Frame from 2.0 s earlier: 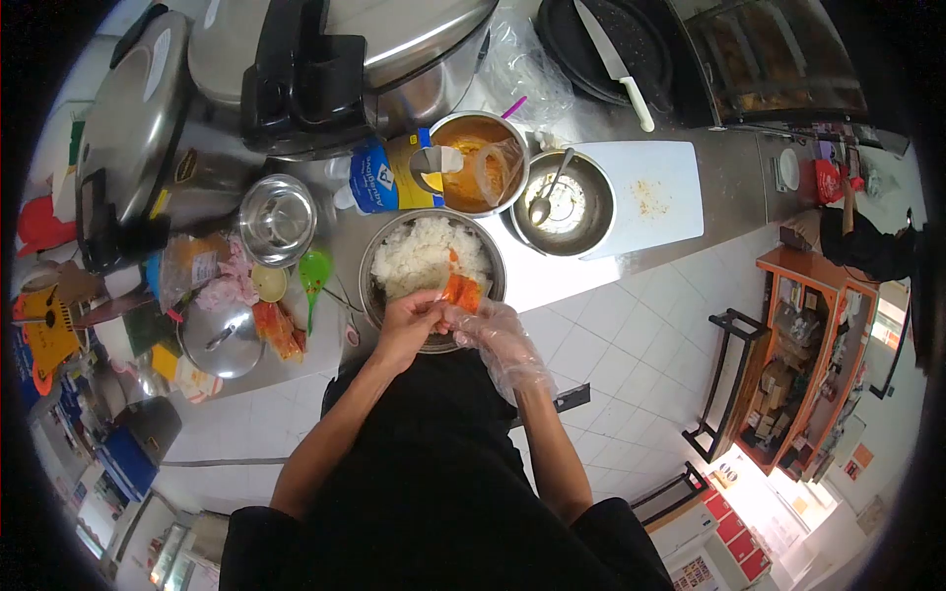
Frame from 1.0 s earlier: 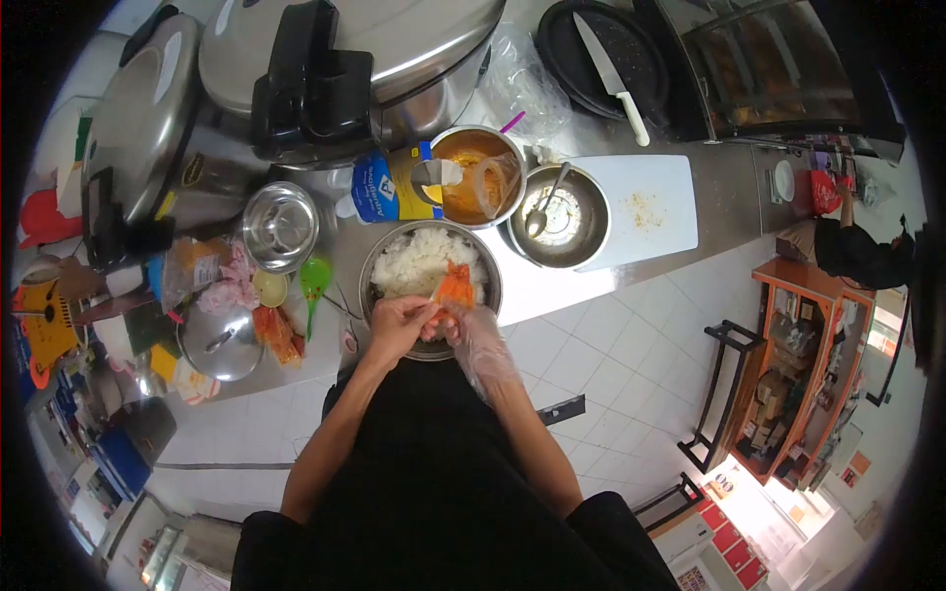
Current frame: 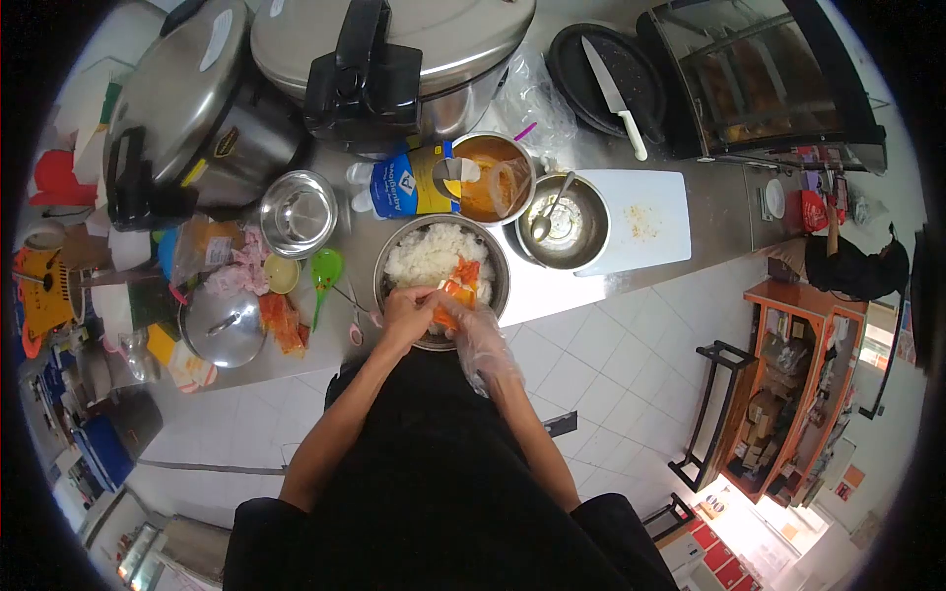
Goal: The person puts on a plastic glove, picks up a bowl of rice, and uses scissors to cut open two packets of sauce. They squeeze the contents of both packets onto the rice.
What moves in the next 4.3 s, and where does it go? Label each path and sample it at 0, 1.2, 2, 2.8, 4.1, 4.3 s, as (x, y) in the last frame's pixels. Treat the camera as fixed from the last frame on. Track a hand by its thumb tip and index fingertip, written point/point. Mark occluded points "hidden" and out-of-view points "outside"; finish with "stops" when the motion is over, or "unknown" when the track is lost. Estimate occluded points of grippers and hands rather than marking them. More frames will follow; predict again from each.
clear packet of orange sauce: (455, 300) (450, 313) (429, 319) (405, 288) (453, 310) (454, 313)
left hand: (438, 288)/(438, 290) (435, 307)/(434, 314) (342, 309)/(340, 307) (295, 324)/(294, 323) (431, 320)/(441, 326) (428, 317)/(438, 321)
right hand: (448, 291)/(443, 293) (461, 304)/(456, 318) (437, 293)/(449, 302) (412, 279)/(426, 275) (451, 335)/(451, 321) (450, 337)/(449, 326)

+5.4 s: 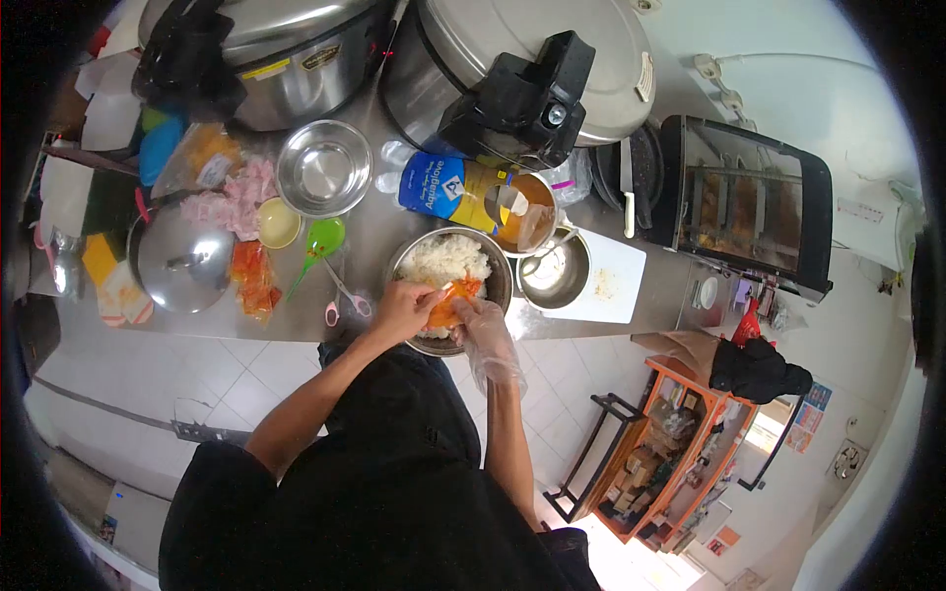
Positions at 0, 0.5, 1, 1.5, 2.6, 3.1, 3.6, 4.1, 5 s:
clear packet of orange sauce: (451, 304) (446, 307) (453, 315) (478, 299) (508, 309) (584, 149) (570, 143) stops
clear packet of orange sauce: hidden hidden hidden (258, 297) (243, 315) (271, 342) (382, 354) (278, 339) (326, 263)
pink-handled scissors: (341, 291) (341, 291) (341, 291) (341, 291) (341, 291) (341, 291) (341, 291) (347, 304) (369, 306)
left hand: (443, 292)/(441, 296) (440, 293)/(437, 297) (432, 304)/(423, 314) (275, 292)/(256, 282) (232, 315)/(233, 310) (257, 351)/(248, 340) (360, 352)/(362, 340) (267, 347)/(264, 341) (317, 285)/(315, 277)
right hand: (452, 299)/(446, 301) (444, 296)/(439, 300) (464, 318)/(460, 327) (497, 315)/(499, 307) (523, 342)/(524, 331) (607, 167)/(602, 166) (441, 341)/(439, 312) (332, 336)/(333, 323) (358, 326)/(372, 320)

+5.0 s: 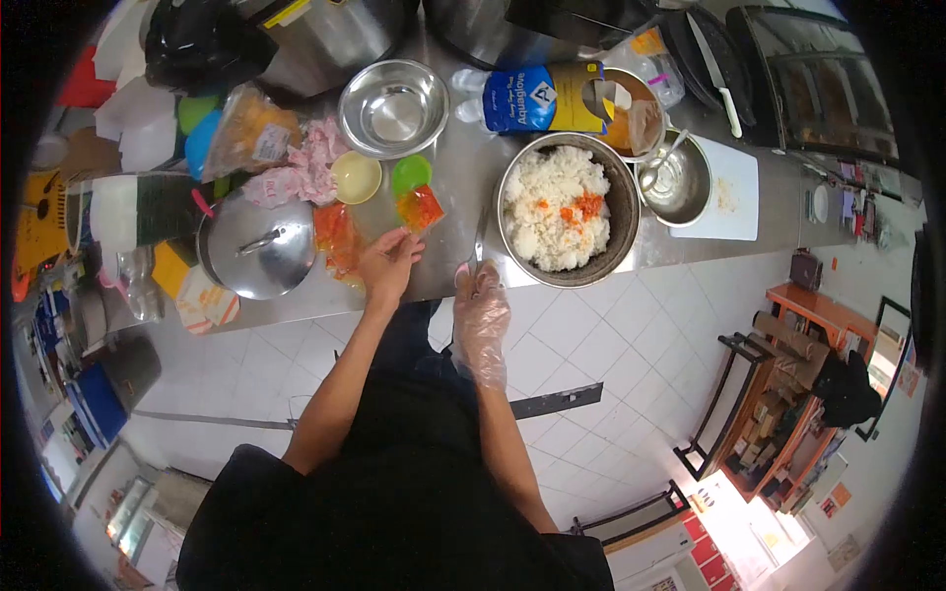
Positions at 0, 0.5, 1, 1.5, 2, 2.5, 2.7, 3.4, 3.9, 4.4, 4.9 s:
clear packet of orange sauce: (420, 208) (443, 219) (445, 223) (441, 230) (432, 234) (435, 260) (427, 235) (441, 266) (528, 243) (603, 226) (588, 223)
pink-handled scissors: (479, 251) (482, 274) (440, 278) (432, 278) (415, 277) (423, 283) (464, 315) (482, 270) (498, 229) stops
left hand: (413, 234)/(410, 226) (431, 242)/(429, 234) (433, 243)/(430, 238) (435, 250)/(432, 243) (425, 260)/(423, 253) (412, 261)/(412, 253) (407, 251)/(410, 244) (410, 262)/(412, 255) (489, 225)/(482, 219) (539, 218)/(539, 220) (565, 224)/(563, 221)
right hand: (470, 270)/(485, 262) (482, 286)/(491, 279) (457, 288)/(435, 287) (451, 288)/(435, 279) (434, 291)/(418, 282) (461, 312)/(434, 294) (462, 330)/(476, 308) (444, 274)/(448, 241) (560, 258)/(558, 241) (634, 217)/(607, 206) (572, 241)/(564, 216)

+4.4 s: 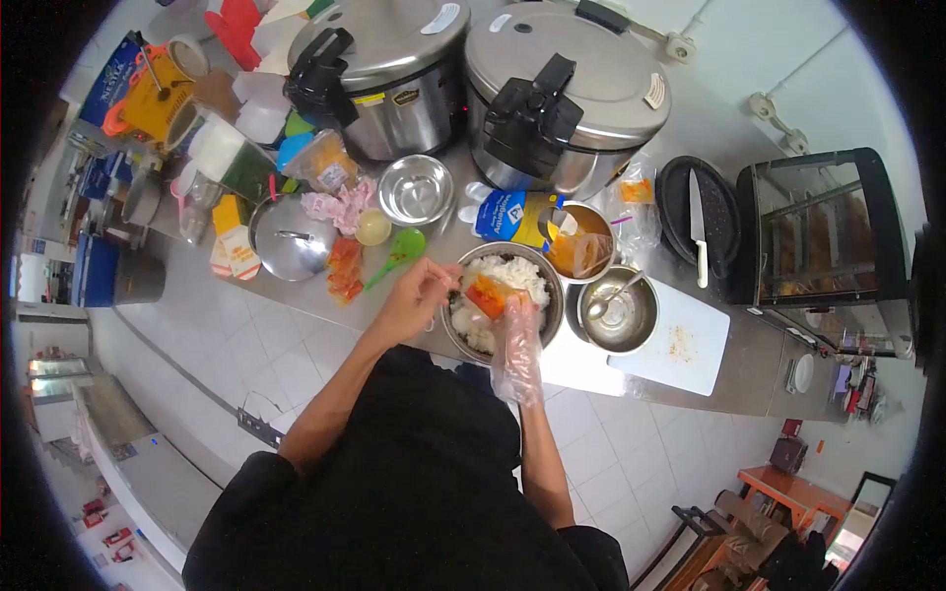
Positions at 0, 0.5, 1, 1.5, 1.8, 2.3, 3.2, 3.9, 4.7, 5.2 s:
clear packet of orange sauce: (489, 295) (496, 302) (493, 291) (488, 288) (484, 290) (484, 293) (479, 283) (474, 292) (471, 306) (494, 340)
left hand: (446, 274)/(446, 277) (474, 295)/(475, 294) (471, 284)/(471, 282) (470, 281)/(469, 280) (468, 282)/(467, 281) (472, 279)/(472, 280) (468, 278)/(468, 274) (463, 287)/(463, 286) (452, 296)/(453, 294) (439, 313)/(434, 298)
right hand: (511, 293)/(500, 285) (475, 308)/(482, 295) (488, 288)/(484, 287) (488, 286)/(481, 285) (481, 296)/(476, 297) (483, 289)/(476, 288) (487, 294)/(479, 294) (482, 292)/(478, 294) (481, 312)/(472, 314) (494, 323)/(504, 318)

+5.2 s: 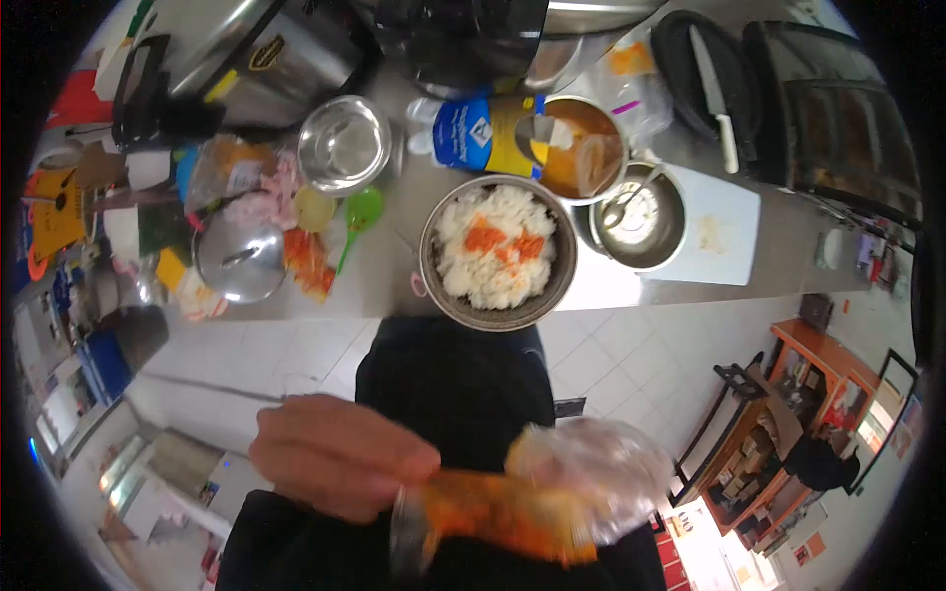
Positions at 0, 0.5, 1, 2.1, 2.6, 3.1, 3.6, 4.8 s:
clear packet of orange sauce: (500, 514) (569, 377) (501, 300) hidden hidden hidden hidden hidden
green plastic rice spoon: (361, 216) (361, 216) (361, 216) (361, 216) (361, 216) (358, 236) (496, 269) (418, 185)
left hand: (414, 472)/(399, 473) (497, 393)/(497, 390) (469, 302)/(467, 298) (352, 322)/(346, 317) (344, 291)/(339, 286) (343, 309)/(343, 303) (294, 280)/(281, 273) (323, 276)/(324, 270)
right hand: (494, 479)/(507, 454) (568, 360)/(548, 356) (505, 302)/(499, 296) (670, 95)/(674, 103) (359, 293)/(367, 273) (354, 267)/(365, 239) (484, 320)/(497, 303) (341, 298)/(331, 269)

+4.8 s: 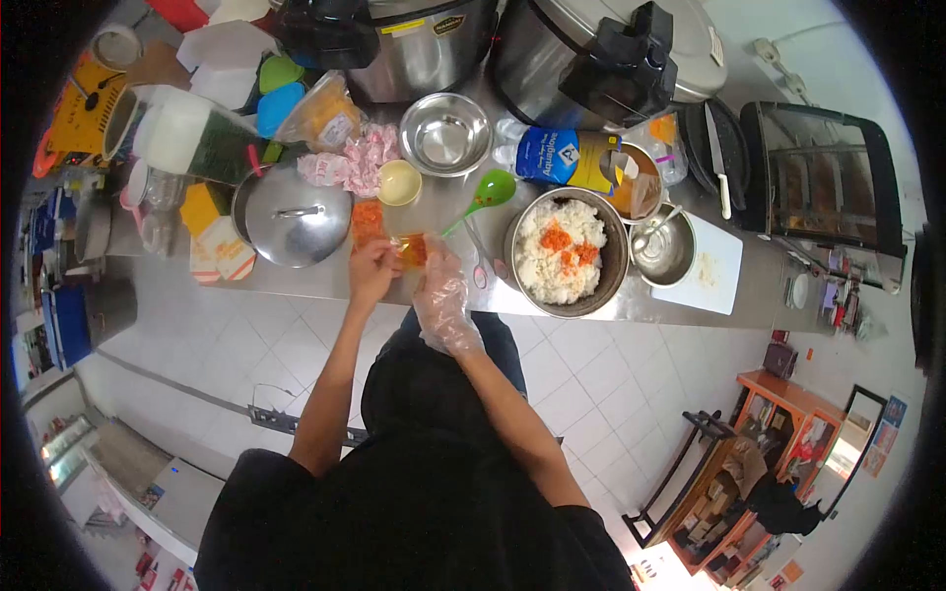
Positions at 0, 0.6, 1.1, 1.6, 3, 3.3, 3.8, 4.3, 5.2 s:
clear packet of orange sauce: (411, 250) (420, 255) (431, 255) (453, 259) (443, 261) (433, 265) (434, 264) (444, 260) (476, 245)
pink-handled scissors: (483, 256) (483, 256) (474, 257) (471, 270) (439, 298) (430, 296) (427, 294) (471, 307) hidden
left hand: (393, 250)/(394, 245) (404, 269)/(403, 262) (422, 266)/(422, 262) (462, 277)/(469, 278) (430, 271)/(430, 270) (424, 273)/(425, 271) (427, 279)/(428, 281) (430, 268)/(431, 267) (469, 254)/(470, 254)
right hand: (422, 268)/(426, 235) (443, 284)/(457, 256) (473, 272)/(490, 260) (465, 282)/(473, 286) (459, 303)/(440, 298) (450, 308)/(431, 297) (453, 308)/(429, 294) (477, 330)/(472, 316) (467, 262)/(504, 226)

